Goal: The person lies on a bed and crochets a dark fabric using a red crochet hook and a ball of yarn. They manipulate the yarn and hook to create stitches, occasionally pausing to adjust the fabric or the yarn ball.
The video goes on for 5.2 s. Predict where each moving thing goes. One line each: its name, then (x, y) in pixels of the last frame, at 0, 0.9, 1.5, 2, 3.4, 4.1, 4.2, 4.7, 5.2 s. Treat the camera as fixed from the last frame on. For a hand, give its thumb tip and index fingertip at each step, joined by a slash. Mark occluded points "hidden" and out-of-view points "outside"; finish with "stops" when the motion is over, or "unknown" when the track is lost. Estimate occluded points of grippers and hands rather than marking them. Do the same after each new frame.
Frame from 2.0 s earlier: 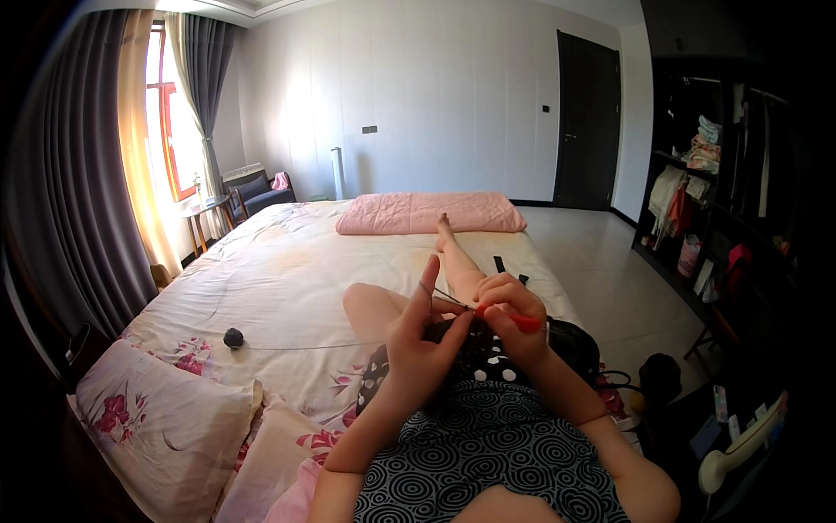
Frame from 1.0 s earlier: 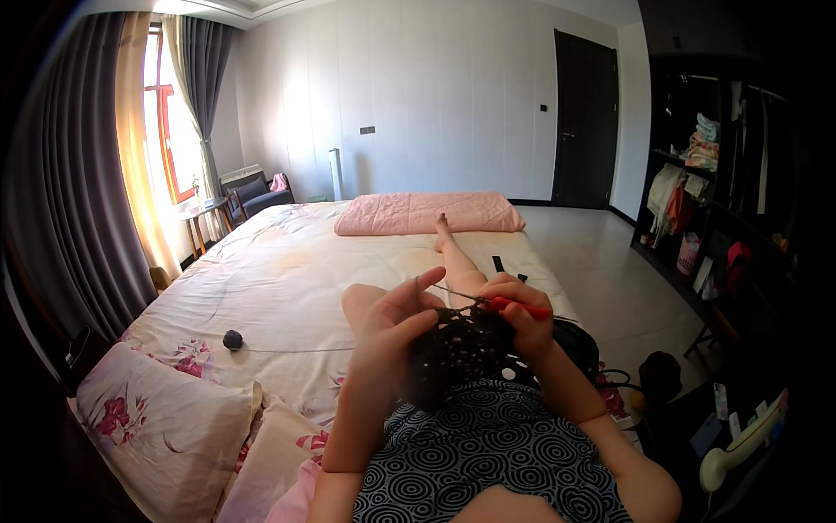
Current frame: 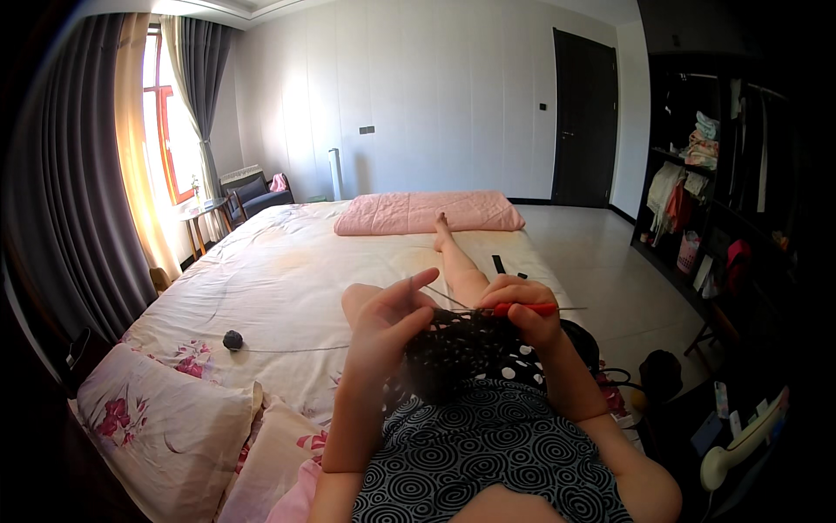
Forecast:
red crochet hook: (525, 309) (523, 310) (524, 315) (509, 330) (519, 306) (505, 323) (520, 323) (519, 305) (494, 337)
left hand: (430, 313)/(432, 272) (437, 318)/(432, 272) (436, 319)/(427, 269) (431, 311)/(415, 265) (456, 313)/(431, 263) (448, 317)/(443, 268) (445, 314)/(440, 268) (461, 317)/(444, 271) (457, 318)/(437, 268)
right hand: (508, 310)/(483, 308) (508, 313)/(483, 312) (502, 319)/(482, 310) (484, 324)/(474, 307) (495, 297)/(486, 302) (481, 331)/(485, 306) (490, 327)/(492, 307) (493, 297)/(486, 305) (469, 328)/(478, 311)

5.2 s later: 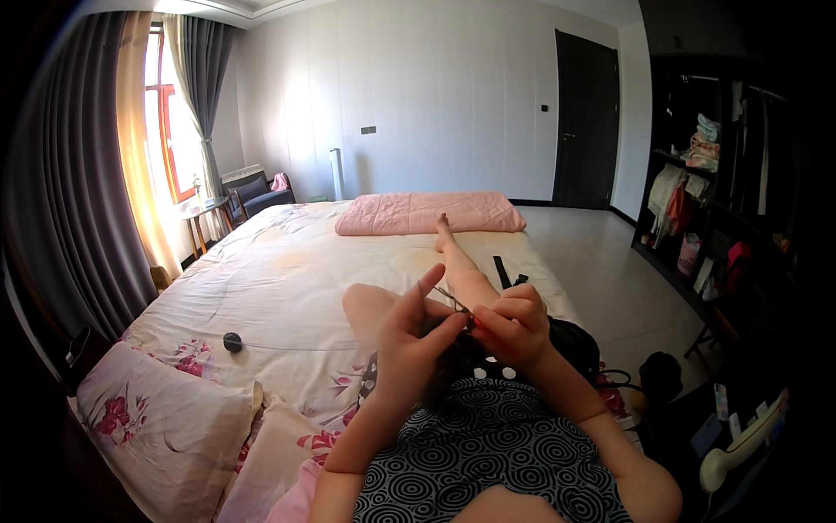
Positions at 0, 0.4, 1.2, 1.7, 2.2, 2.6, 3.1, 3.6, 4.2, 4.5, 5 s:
red crochet hook: (496, 337) (534, 325) (491, 335) (533, 316) (462, 259) (437, 246) (430, 257) (447, 267) (504, 291) (512, 297) (514, 295)
dark crocheted fabric: (457, 358) (459, 362) (458, 355) (453, 363) (439, 334) (437, 318) (430, 311) (439, 320) (459, 336) stops
left hand: (460, 318)/(439, 268) (449, 322)/(443, 276) (459, 314)/(435, 273) (447, 314)/(440, 270) (406, 274)/(408, 275) (394, 265)/(410, 265) (390, 271)/(395, 273) (408, 280)/(415, 279) (453, 301)/(449, 269) (459, 309)/(447, 264) (453, 303)/(442, 266)
right hand: (471, 328)/(480, 311) (506, 329)/(506, 314) (469, 321)/(475, 305) (507, 318)/(504, 310) (448, 296)/(433, 288) (460, 279)/(453, 270) (451, 291)/(434, 266) (455, 292)/(456, 248) (477, 284)/(470, 295) (481, 292)/(476, 302) (483, 291)/(478, 301)

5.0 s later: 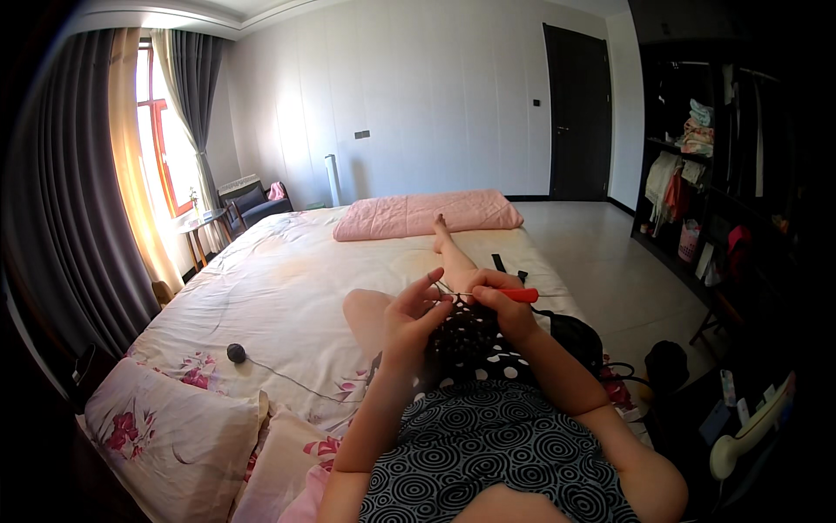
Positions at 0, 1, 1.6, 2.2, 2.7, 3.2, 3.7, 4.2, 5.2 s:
red crochet hook: (509, 294) (505, 292) (505, 297) (503, 292) (504, 293) (505, 294) (493, 316) (518, 313) (508, 335)
left hand: (448, 305)/(435, 268) (457, 311)/(439, 266) (458, 315)/(434, 267) (435, 311)/(442, 275) (432, 313)/(439, 274) (438, 313)/(429, 267) (442, 313)/(432, 266) (437, 315)/(440, 271) (435, 316)/(412, 269)
right hand: (477, 291)/(473, 301) (475, 285)/(472, 298) (480, 287)/(476, 302) (477, 282)/(472, 296) (477, 283)/(474, 299) (475, 288)/(474, 302) (471, 300)/(466, 292) (487, 313)/(471, 312) (470, 317)/(465, 307)

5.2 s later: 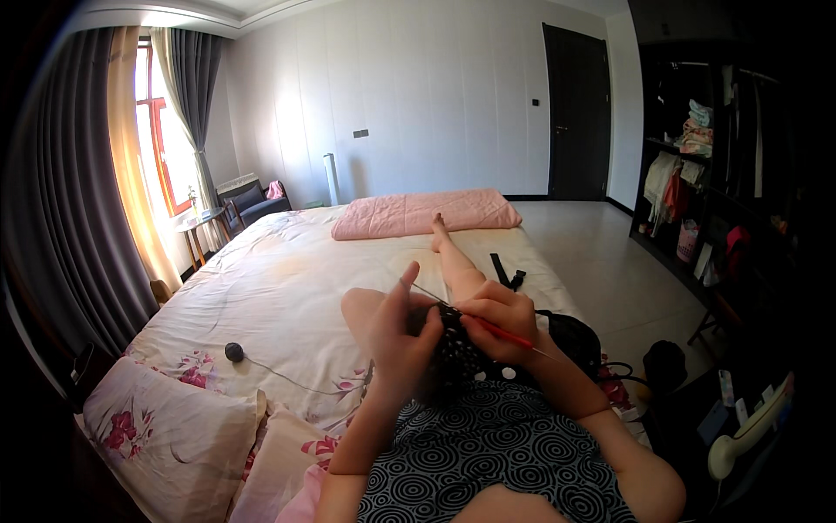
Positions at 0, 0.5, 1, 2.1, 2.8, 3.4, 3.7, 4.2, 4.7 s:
red crochet hook: (506, 335) (497, 336) (518, 298) (516, 326) (494, 331) (527, 326) (523, 304) (493, 347) (533, 315)
dark crocheted fabric: (453, 350) (446, 351) (464, 342) (452, 351) (458, 357) (456, 368) (464, 362) (456, 366) (455, 369)
left hand: (433, 316)/(409, 268) (434, 307)/(431, 271) (451, 327)/(441, 266) (446, 312)/(440, 271) (456, 321)/(431, 276) (445, 320)/(442, 278) (453, 320)/(449, 289) (456, 321)/(436, 276) (440, 319)/(442, 280)
right hand: (468, 316)/(463, 307) (465, 320)/(469, 306) (485, 291)/(477, 299) (481, 330)/(489, 311) (460, 316)/(473, 305) (487, 331)/(493, 316) (489, 307)/(490, 313) (460, 327)/(471, 314) (495, 323)/(493, 318)

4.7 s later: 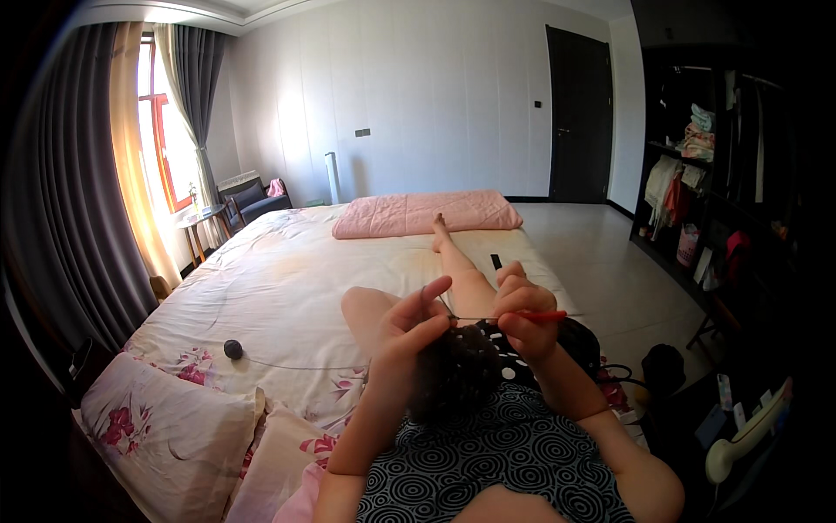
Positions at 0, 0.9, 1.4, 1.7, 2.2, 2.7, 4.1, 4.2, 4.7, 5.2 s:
red crochet hook: (534, 316) (521, 312) (530, 314) (530, 317) (503, 343) (514, 336) (515, 335) (531, 329) (520, 308) (501, 342)
left hand: (442, 318)/(445, 279) (441, 320)/(443, 277) (444, 322)/(444, 280) (443, 322)/(438, 279) (441, 317)/(431, 279) (439, 315)/(432, 270) (452, 322)/(456, 278) (447, 318)/(448, 275) (465, 324)/(449, 283) (454, 324)/(447, 279)
right hand: (496, 324)/(495, 318) (485, 314)/(477, 305) (492, 325)/(482, 316) (488, 327)/(480, 316) (471, 325)/(472, 312) (477, 332)/(475, 311) (477, 343)/(491, 318) (490, 335)/(501, 317) (482, 306)/(490, 311) (469, 340)/(484, 322)

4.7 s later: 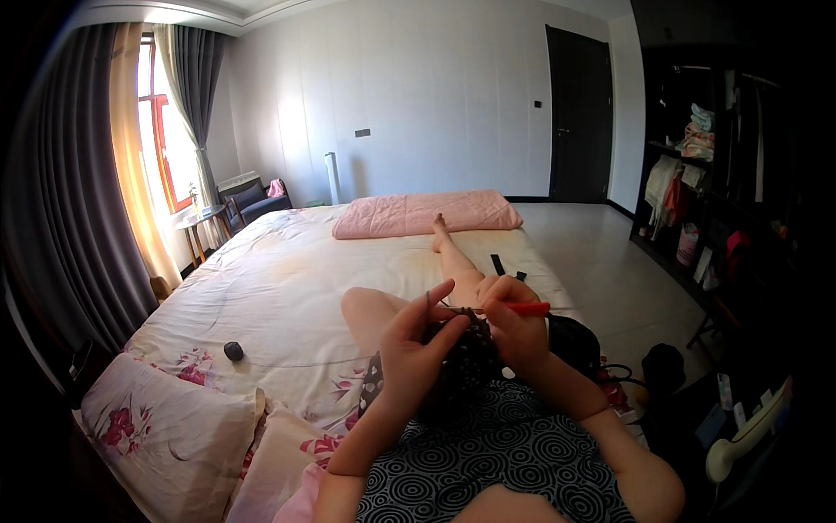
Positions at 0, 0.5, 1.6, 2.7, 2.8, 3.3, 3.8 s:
red crochet hook: (520, 309) (501, 342) (497, 332) (500, 332) (505, 331) (531, 318) (531, 319)
left hand: (465, 325)/(449, 283) (454, 324)/(447, 280) (453, 321)/(435, 283) (456, 319)/(445, 282) (455, 321)/(443, 278) (444, 327)/(450, 287) (446, 326)/(444, 284)
right hand: (481, 306)/(490, 311) (469, 340)/(483, 322) (467, 321)/(480, 313) (469, 313)/(477, 303) (471, 312)/(478, 299) (495, 329)/(481, 317) (493, 331)/(481, 317)

